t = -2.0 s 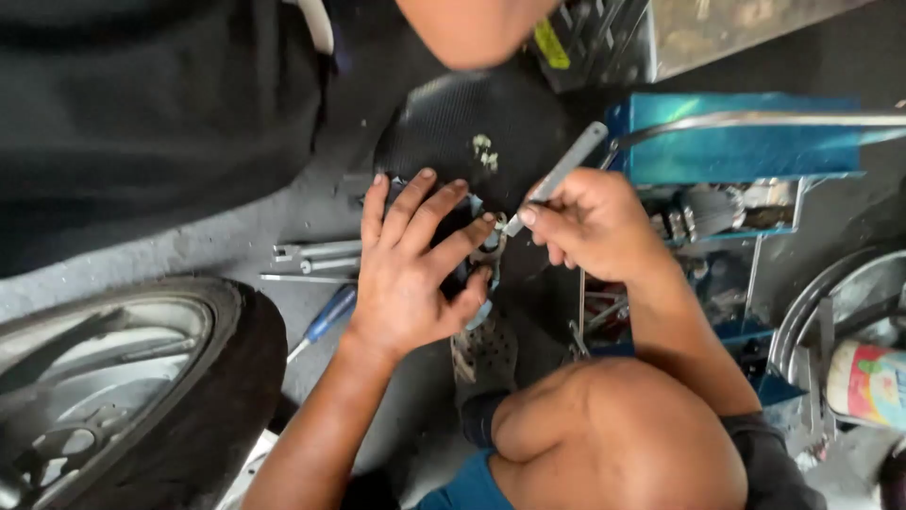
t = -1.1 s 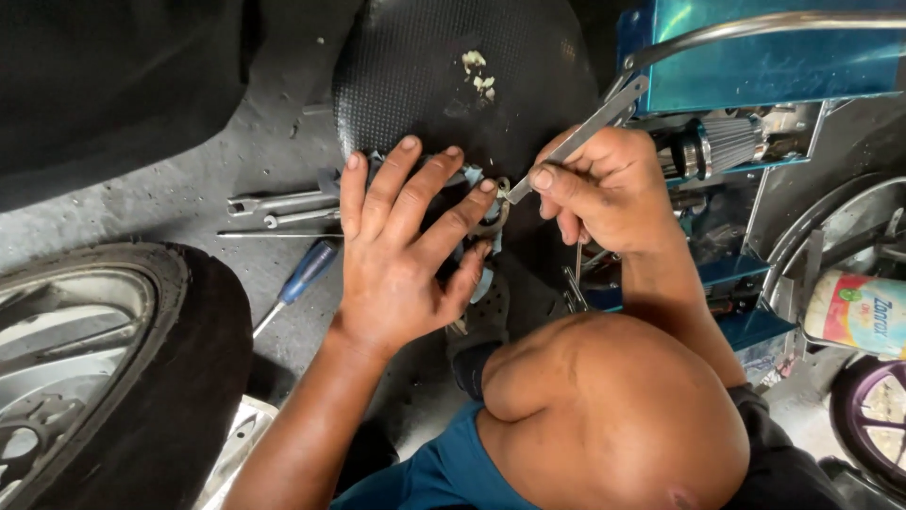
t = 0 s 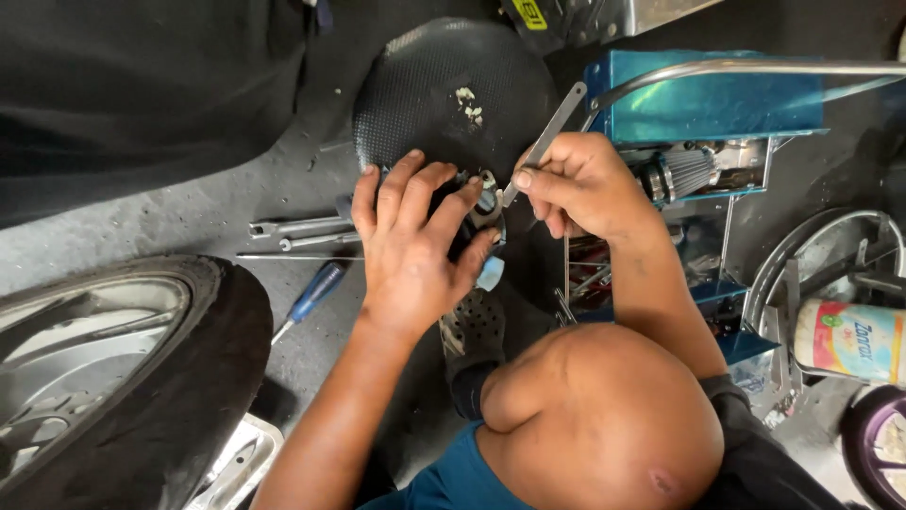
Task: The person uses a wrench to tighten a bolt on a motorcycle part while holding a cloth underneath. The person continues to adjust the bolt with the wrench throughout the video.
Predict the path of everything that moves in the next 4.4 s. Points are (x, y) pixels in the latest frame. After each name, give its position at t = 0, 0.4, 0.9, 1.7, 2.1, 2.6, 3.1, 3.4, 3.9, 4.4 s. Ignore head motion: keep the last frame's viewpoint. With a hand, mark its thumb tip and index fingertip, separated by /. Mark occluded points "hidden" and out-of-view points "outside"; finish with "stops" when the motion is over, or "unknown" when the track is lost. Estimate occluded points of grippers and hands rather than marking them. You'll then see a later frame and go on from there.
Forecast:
flat steel scraper blade: (544, 144) (544, 145) (539, 145) (539, 129) (548, 136) (546, 136) (518, 167) (567, 138) (548, 132) (552, 129)
small metal flanged pipe part: (484, 207) (483, 203) (484, 201) (490, 198) (489, 199) (488, 198) (489, 192) stops
black and light blue cloth: (459, 234) (460, 232) (464, 229) (473, 223) (474, 223) (475, 225) (472, 222) stops
left hand: (494, 226)/(477, 184) (477, 228)/(476, 184) (478, 225)/(473, 184) (489, 227)/(477, 175) (493, 223)/(480, 170) (492, 218)/(479, 169) (492, 211)/(479, 167) (493, 213)/(476, 165) (494, 211)/(484, 159) (494, 211)/(484, 159)
right hand: (516, 177)/(520, 186) (517, 176)/(515, 183) (511, 182)/(512, 190) (514, 173)/(518, 179) (523, 178)/(517, 179) (519, 175)/(516, 178) (505, 211)/(511, 218) (540, 167)/(531, 176) (528, 161)/(523, 166) (526, 157)/(523, 165)

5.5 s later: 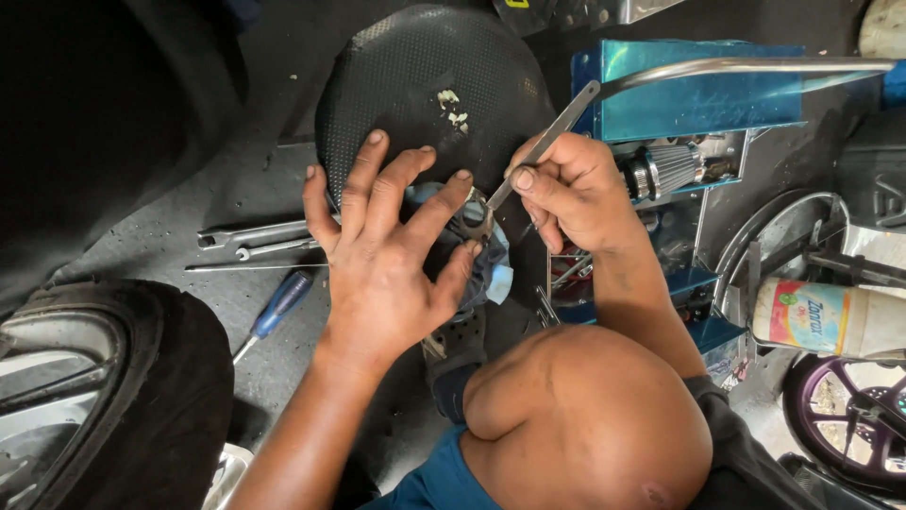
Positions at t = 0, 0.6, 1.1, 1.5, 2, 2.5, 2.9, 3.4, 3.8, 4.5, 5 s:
flat steel scraper blade: (542, 146) (543, 146) (538, 147) (532, 157) (540, 148) (532, 149) (544, 133) (508, 118) (505, 122) (511, 124) (504, 126)
right hand: (515, 177)/(511, 181) (514, 180)/(510, 181) (507, 180)/(508, 180) (507, 198)/(503, 197) (514, 182)/(514, 188) (508, 188)/(507, 191) (521, 169)/(515, 176) (495, 167)/(498, 174) stops

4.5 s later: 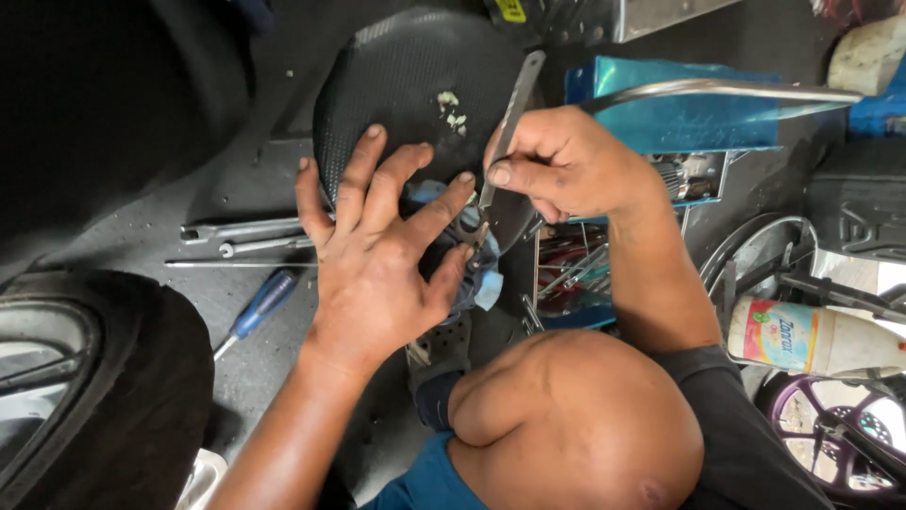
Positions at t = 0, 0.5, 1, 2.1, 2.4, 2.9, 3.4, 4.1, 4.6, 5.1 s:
flat steel scraper blade: (510, 129) (503, 130) (510, 129) (522, 167) (523, 167) (534, 153) (516, 160) (536, 158) (529, 148) (527, 150)
left hand: (467, 249)/(467, 185) (465, 253)/(465, 184) (464, 255)/(466, 185) (461, 260)/(462, 193) (468, 259)/(457, 200) (467, 258)/(457, 198) (470, 246)/(455, 200) (476, 250)/(457, 202) (478, 242)/(458, 197) (476, 241)/(455, 194)
right hand: (493, 175)/(492, 178) (488, 174)/(490, 181) (491, 174)/(493, 180) (502, 200)/(499, 208) (506, 203)/(502, 214) (513, 185)/(508, 197) (497, 196)/(496, 203) (513, 189)/(506, 199) (506, 185)/(504, 194) (504, 194)/(502, 197)

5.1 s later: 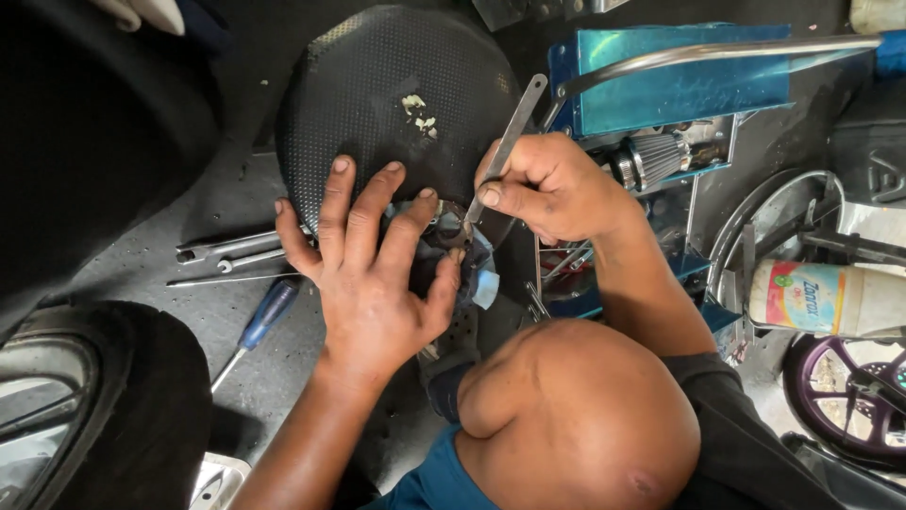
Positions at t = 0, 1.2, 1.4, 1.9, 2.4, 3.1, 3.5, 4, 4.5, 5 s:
flat steel scraper blade: (505, 146) (506, 155) (506, 168) (575, 157) (577, 169) (521, 177) (541, 113) (524, 167) (467, 226) (550, 160)
small metal flanged pipe part: (449, 225) (446, 232) (442, 230) (451, 225) (465, 227) (487, 225) (459, 221) (428, 186) stops
black and light blue cloth: (432, 258) (430, 269) (436, 271) (459, 270) (467, 274) (448, 191) (423, 201) (423, 201) (406, 209) (401, 209)
left hand: (455, 249)/(432, 201) (454, 256)/(432, 207) (456, 252)/(420, 211) (452, 283)/(461, 221) (458, 252)/(471, 191) (497, 212)/(509, 192) (498, 289)/(432, 191) (478, 242)/(435, 204) (479, 290)/(459, 232) (482, 235)/(443, 190)
right hand: (484, 195)/(484, 196) (478, 212)/(478, 216) (483, 214)/(477, 219) (545, 171)/(514, 155) (563, 188)/(541, 164) (493, 219)/(508, 159) (539, 153)/(529, 106) (530, 191)/(535, 138) (468, 236)/(442, 221) (568, 176)/(553, 168)

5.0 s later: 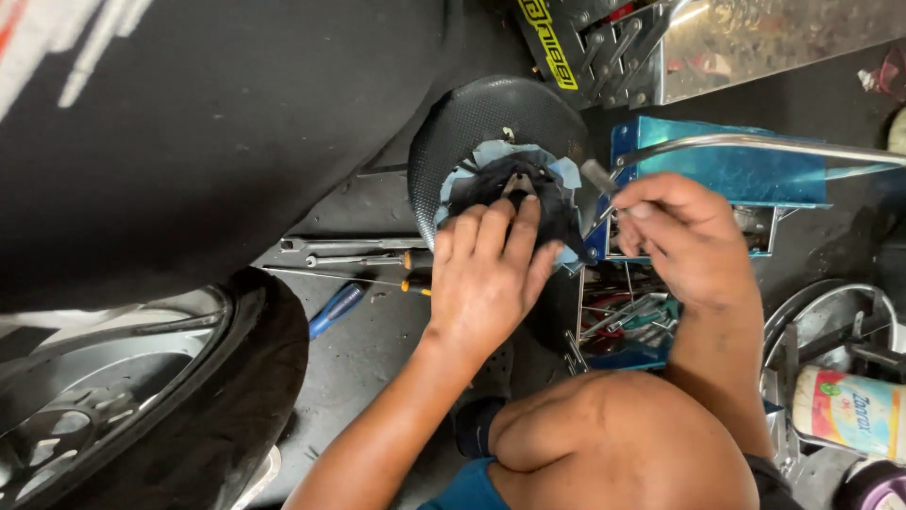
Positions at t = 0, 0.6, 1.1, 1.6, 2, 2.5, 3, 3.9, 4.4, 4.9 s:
flat steel scraper blade: (617, 195) (639, 188) (645, 341) (637, 266) (628, 188) (597, 170) (603, 174) (609, 176) (604, 178) (611, 192)
small metal flanged pipe part: (518, 194) (547, 212) (623, 343) (682, 379) (562, 240) (555, 217) stops
black and light blue cloth: (507, 201) (555, 180) (620, 297) (654, 355) (557, 218) (544, 189) (542, 185) (531, 184) stops
left hand: (557, 242)/(532, 202) (520, 214)/(541, 208) (620, 357)/(621, 335) (663, 419)/(679, 384) (562, 266)/(572, 216) (560, 234)/(554, 190) (554, 233)/(552, 193) (551, 235)/(543, 193) stops
right hand: (631, 210)/(619, 202) (615, 200)/(604, 183) (628, 361)/(622, 353) unknown

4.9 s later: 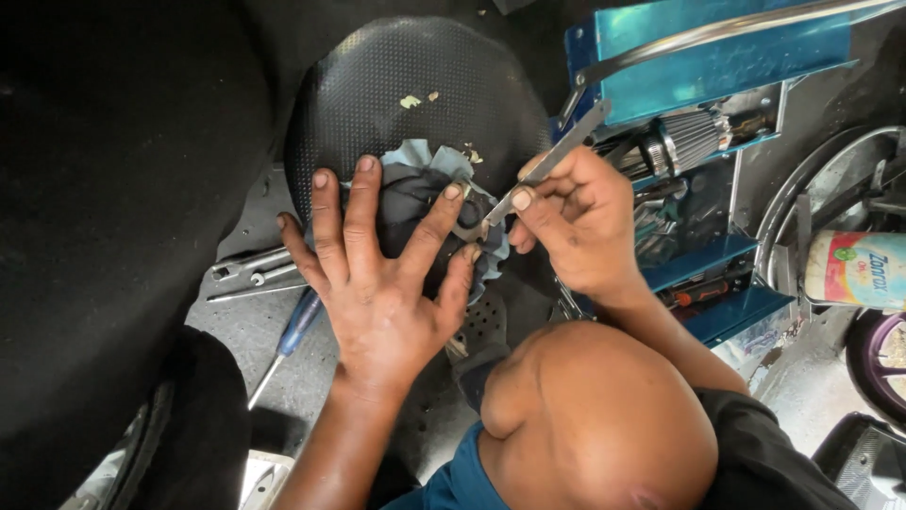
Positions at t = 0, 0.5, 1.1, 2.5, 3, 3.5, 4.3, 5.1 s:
flat steel scraper blade: (546, 162) (543, 156) (560, 174) (551, 169) (541, 149) (549, 162) (545, 170) (548, 174)
right hand: (514, 191)/(524, 182) (507, 189)/(520, 177) (524, 202)/(526, 188) (511, 196)/(515, 193) (514, 186)/(519, 195) (515, 195)/(509, 206) stops

